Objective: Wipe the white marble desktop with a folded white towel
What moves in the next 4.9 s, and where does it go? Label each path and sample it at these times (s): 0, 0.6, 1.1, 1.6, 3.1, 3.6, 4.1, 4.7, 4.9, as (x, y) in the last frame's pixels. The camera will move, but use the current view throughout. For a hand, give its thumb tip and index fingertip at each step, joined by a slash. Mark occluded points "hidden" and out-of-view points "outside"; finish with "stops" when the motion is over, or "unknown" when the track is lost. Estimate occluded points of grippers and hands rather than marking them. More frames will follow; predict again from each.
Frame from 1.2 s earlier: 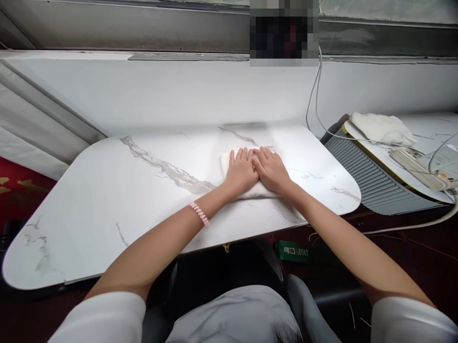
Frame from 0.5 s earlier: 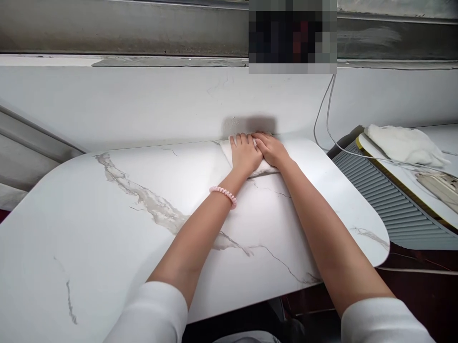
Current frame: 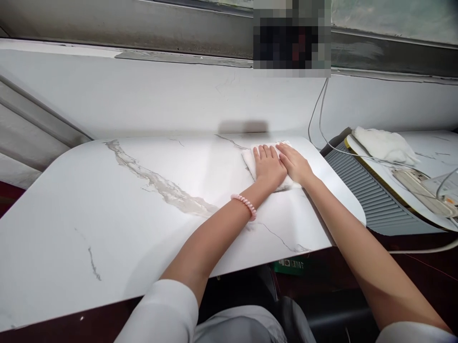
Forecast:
folded white towel: (273, 170) (307, 228) (307, 182) (288, 152) (258, 168) (244, 151) (242, 186) (201, 209) (193, 177)
left hand: (279, 158)/(270, 147) (315, 221)/(306, 197) (316, 173)/(305, 159) (294, 141)/(291, 133) (263, 158)/(260, 147) (249, 139)/(248, 132) (244, 177)/(244, 162) (199, 200)/(202, 179) (193, 168)/(196, 154)
right hand: (280, 153)/(273, 147) (317, 215)/(310, 196) (314, 164)/(305, 156) (294, 134)/(287, 133) (262, 151)/(257, 149) (250, 135)/(246, 133) (246, 172)/(247, 160) (200, 194)/(204, 176) (195, 163)/(198, 153)

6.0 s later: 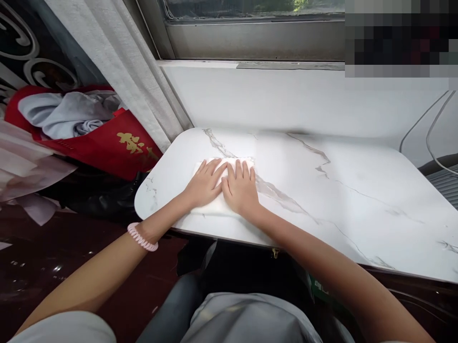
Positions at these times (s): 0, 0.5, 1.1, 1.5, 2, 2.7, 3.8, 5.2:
folded white towel: (223, 189) (176, 206) (204, 146) (216, 146) (232, 185) (267, 166) (310, 200) (332, 157)
left hand: (225, 180)/(226, 165) (175, 199)/(184, 180) (207, 139)/(210, 133) (216, 139)/(218, 131) (233, 175)/(233, 161) (272, 156)/(270, 145) (316, 190)/(309, 172) (345, 144)/(339, 137)
right hand: (224, 178)/(228, 164) (171, 199)/(183, 178) (204, 138)/(209, 133) (214, 135)/(217, 131) (235, 174)/(234, 162) (275, 153)/(270, 146) (320, 188)/(309, 175) (347, 141)/(336, 137)

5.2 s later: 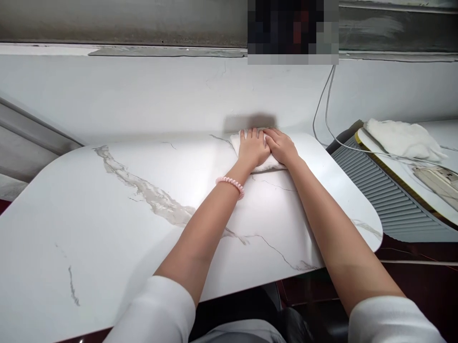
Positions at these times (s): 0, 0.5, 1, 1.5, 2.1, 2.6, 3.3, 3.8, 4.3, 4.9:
folded white towel: (260, 152) (277, 183) (329, 237) (319, 183) (289, 150) (285, 178) (263, 220) (237, 159) (237, 161) (211, 246)
left hand: (266, 138)/(262, 130) (284, 170)/(276, 154) (343, 231)/(327, 200) (328, 173)/(320, 157) (297, 137)/(292, 129) (296, 167)/(291, 153) (268, 210)/(266, 187) (240, 147)/(239, 137) (239, 152)/(235, 140) (212, 238)/(213, 208)
right hand: (267, 135)/(259, 131) (283, 166)/(277, 154) (344, 223)/(329, 200) (330, 168)/(319, 156) (297, 132)/(291, 128) (294, 163)/(290, 151) (268, 204)/(265, 186) (242, 144)/(237, 137) (241, 149)/(238, 141) (211, 233)/(217, 205)

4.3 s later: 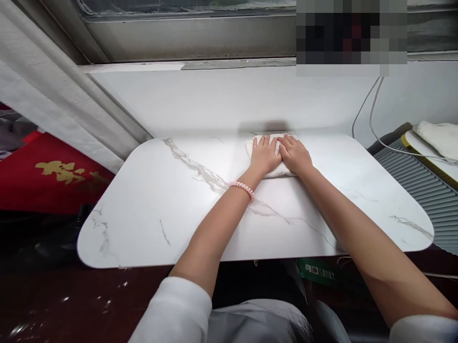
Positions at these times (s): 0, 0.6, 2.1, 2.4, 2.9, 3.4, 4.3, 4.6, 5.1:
folded white towel: (276, 157) (257, 223) (224, 162) (217, 197) (171, 225) (174, 173) (148, 177) (147, 208) (186, 210)
left hand: (280, 148)/(275, 139) (261, 216)/(259, 192) (225, 154)/(227, 143) (214, 190)/(218, 172) (169, 217)/(170, 190) (169, 161)/(173, 152) (142, 167)/(150, 157) (142, 197)/(147, 182) (180, 202)/(182, 186)
right hand: (281, 146)/(277, 139) (260, 211)/(262, 191) (226, 149)/(228, 143) (208, 188)/(221, 170) (152, 216)/(176, 193) (170, 151)/(178, 150) (145, 167)/(150, 158) (144, 198)/(148, 183) (184, 205)/(183, 188)

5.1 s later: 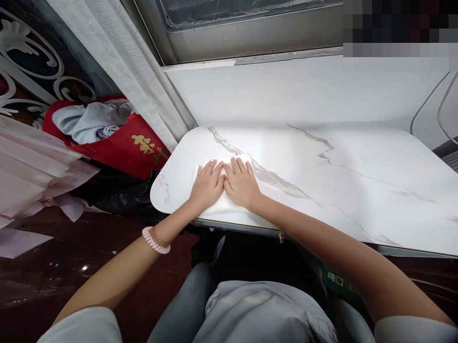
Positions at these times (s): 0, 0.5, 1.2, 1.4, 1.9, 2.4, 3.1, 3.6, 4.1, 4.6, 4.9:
folded white towel: (225, 184) (242, 147) (264, 146) (270, 158) (282, 210) (297, 194) (305, 144) (336, 210) (369, 193) (360, 146) (375, 146)
left hand: (221, 175)/(222, 164) (241, 137)/(243, 132) (263, 137)/(262, 130) (268, 148)/(267, 139) (284, 199)/(282, 182) (298, 181)/(295, 167) (306, 134)/(304, 127) (341, 195)/(332, 177) (382, 182)/(370, 164) (372, 132)/(364, 126) (386, 132)/(377, 124)
right hand: (225, 178)/(224, 165) (246, 138)/(243, 132) (269, 139)/(264, 132) (274, 149)/(270, 141) (290, 203)/(283, 184) (302, 183)/(297, 169) (312, 134)/(305, 128) (341, 198)/(332, 182) (381, 171)/(370, 162) (372, 129)/(362, 125) (387, 129)/(377, 123)

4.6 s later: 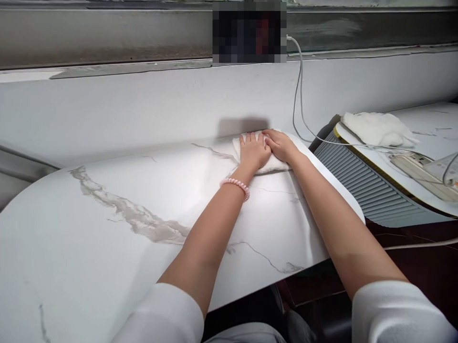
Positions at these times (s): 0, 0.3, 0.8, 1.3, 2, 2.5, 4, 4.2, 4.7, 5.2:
folded white towel: (264, 154) (275, 151) (302, 186) (290, 233) (247, 162) (239, 156) (205, 172) (205, 163) (201, 167) (181, 260)
left hand: (266, 142)/(261, 135) (277, 139)/(271, 131) (305, 178)/(296, 160) (293, 222)/(288, 196) (247, 150)/(247, 142) (239, 145)/(237, 137) (198, 163)/(199, 153) (198, 152)/(200, 144) (195, 159)/(195, 149) (175, 248)/(178, 221)
right hand: (267, 138)/(260, 133) (277, 136)/(271, 130) (307, 172)/(298, 160) (294, 214)/(288, 192) (248, 144)/(243, 142) (242, 141)/(237, 136) (204, 158)/(207, 152) (204, 148)/(205, 146) (202, 157)/(204, 148) (179, 246)/(187, 214)

